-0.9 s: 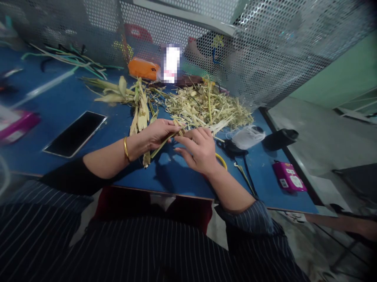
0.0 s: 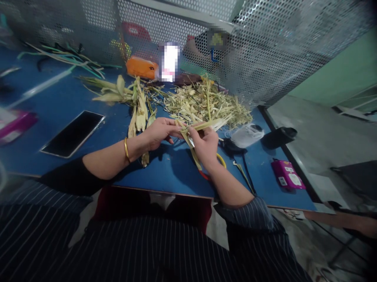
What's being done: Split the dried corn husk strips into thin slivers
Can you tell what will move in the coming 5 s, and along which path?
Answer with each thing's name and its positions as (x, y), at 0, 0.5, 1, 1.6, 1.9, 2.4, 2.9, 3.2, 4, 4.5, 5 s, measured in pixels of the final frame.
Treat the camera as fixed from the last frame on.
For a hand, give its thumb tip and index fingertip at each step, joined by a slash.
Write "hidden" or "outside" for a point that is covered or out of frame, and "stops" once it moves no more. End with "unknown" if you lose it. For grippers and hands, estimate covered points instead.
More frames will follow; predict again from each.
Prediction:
dried corn husk strip: (185, 132) (181, 134) (181, 132) (191, 130) (192, 130) (180, 127) (177, 127) (181, 129) (179, 132) stops
red and yellow handled scissors: (204, 162) (202, 163) (202, 163) (201, 161) (201, 160) (198, 159) (202, 160) (198, 157) stops
left hand: (186, 130)/(187, 132) (183, 127)/(180, 127) (183, 125)/(177, 124) (188, 137)/(188, 139) (190, 139)/(186, 141) (184, 126)/(180, 126) (183, 123)/(179, 123) (183, 126)/(184, 126) (182, 128)/(179, 125) stops
right hand: (191, 127)/(190, 131) (184, 131)/(186, 132) (181, 139)/(176, 135) (195, 126)/(197, 133) (193, 127)/(196, 135) (192, 130)/(190, 133) (182, 132)/(182, 137) (200, 122)/(197, 125) (188, 134)/(189, 144) (188, 135)/(189, 143) (187, 127)/(188, 142)

